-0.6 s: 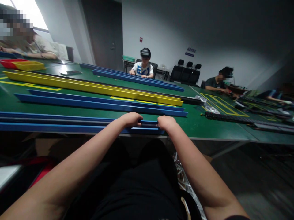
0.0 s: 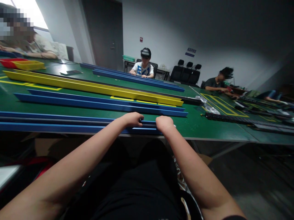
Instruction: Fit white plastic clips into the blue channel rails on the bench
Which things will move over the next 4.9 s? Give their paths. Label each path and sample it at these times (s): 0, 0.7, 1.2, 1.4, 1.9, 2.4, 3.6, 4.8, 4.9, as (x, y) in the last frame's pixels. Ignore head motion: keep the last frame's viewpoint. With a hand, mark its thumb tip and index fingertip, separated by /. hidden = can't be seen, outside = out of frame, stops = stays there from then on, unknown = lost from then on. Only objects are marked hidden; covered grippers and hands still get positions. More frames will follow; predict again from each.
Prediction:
white tape roll: (174, 126) hidden hidden hidden hidden hidden (159, 119) stops
left hand: (142, 125)/(142, 122) (151, 126)/(151, 125) (152, 126)/(151, 124) (152, 126)/(151, 125) (151, 126)/(151, 125) (150, 126)/(151, 124) (148, 125)/(147, 124) stops
right hand: (160, 123)/(159, 124) (159, 124)/(159, 124) (162, 126)/(164, 126) (162, 126)/(164, 126) (163, 125)/(163, 125) (162, 125)/(164, 125) (153, 124)/(152, 123) stops

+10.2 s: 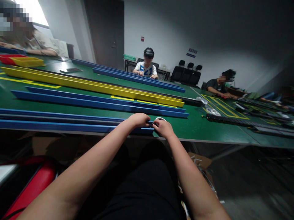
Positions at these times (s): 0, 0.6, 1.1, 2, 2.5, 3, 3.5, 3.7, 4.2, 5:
long blue channel rail: (77, 122) (77, 122) (77, 122) (77, 123) (68, 122) (66, 122) (72, 122) (73, 122) (71, 122) (77, 123)
left hand: (150, 126)/(147, 124) (149, 126)/(147, 124) (149, 126)/(147, 124) (138, 124)/(135, 124) (139, 122)/(137, 122) (131, 132)/(129, 119) (131, 132)/(129, 119) (131, 132)/(129, 120) (136, 134)/(133, 122) (145, 134)/(138, 124)
right hand: (152, 125)/(153, 124) (153, 125)/(153, 124) (153, 124)/(152, 118) (153, 124)/(152, 122) (137, 135)/(142, 121) (140, 134)/(142, 120) (147, 135)/(149, 119) (139, 135)/(140, 119) (142, 135)/(143, 123) (153, 136)/(153, 123)

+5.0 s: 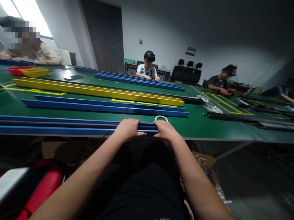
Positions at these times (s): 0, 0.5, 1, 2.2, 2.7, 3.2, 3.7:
long blue channel rail: (80, 126) (99, 127) (98, 126) (110, 126) (113, 126) (116, 131) (124, 138)
left hand: (145, 134)/(138, 125) (175, 134)/(164, 126) (135, 121)/(129, 123) (142, 120)/(135, 124) (146, 129)/(146, 132) (137, 134)/(144, 138) (125, 135)/(127, 134)
right hand: (154, 136)/(153, 123) (178, 137)/(176, 124) (143, 133)/(149, 123) (149, 134)/(151, 122) (154, 135)/(154, 122) (158, 139)/(158, 126) (162, 145)/(161, 134)

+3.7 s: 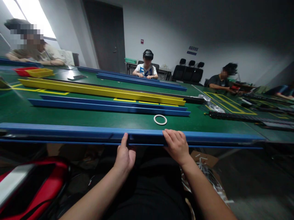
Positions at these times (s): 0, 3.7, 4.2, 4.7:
long blue channel rail: (126, 136) (184, 108) (179, 121) (164, 132)
left hand: (127, 134)/(130, 132) outside (208, 133)/(234, 94) (185, 148)/(198, 124)

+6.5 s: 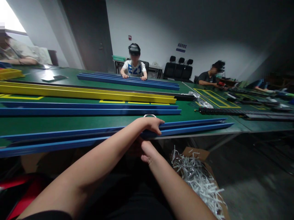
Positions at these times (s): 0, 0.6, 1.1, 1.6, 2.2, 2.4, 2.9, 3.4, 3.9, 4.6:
long blue channel rail: (119, 136) (120, 133) (126, 133) (131, 131) (151, 127) (151, 127) (168, 127) (172, 128) stops
white tape roll: (150, 117) (150, 117) (149, 119) (151, 115) (166, 112) (163, 112) (180, 113) (154, 117) (145, 123) (146, 123)
left hand: (160, 135)/(165, 123) (144, 136)/(145, 123) (132, 138)/(126, 128) (137, 135)/(128, 128) (150, 131)/(143, 122) (138, 132)/(129, 123) (156, 130)/(146, 124) (151, 124)/(150, 112) (144, 128)/(143, 115) (139, 127)/(138, 123)
right hand: (135, 135)/(133, 139) (133, 138)/(128, 144) (156, 122)/(153, 121) (151, 118)/(152, 118) (165, 118)/(166, 116) (164, 118)/(164, 117) (180, 120)/(179, 118) (159, 127)/(155, 125) (153, 134)/(145, 131) (152, 135)/(146, 133)

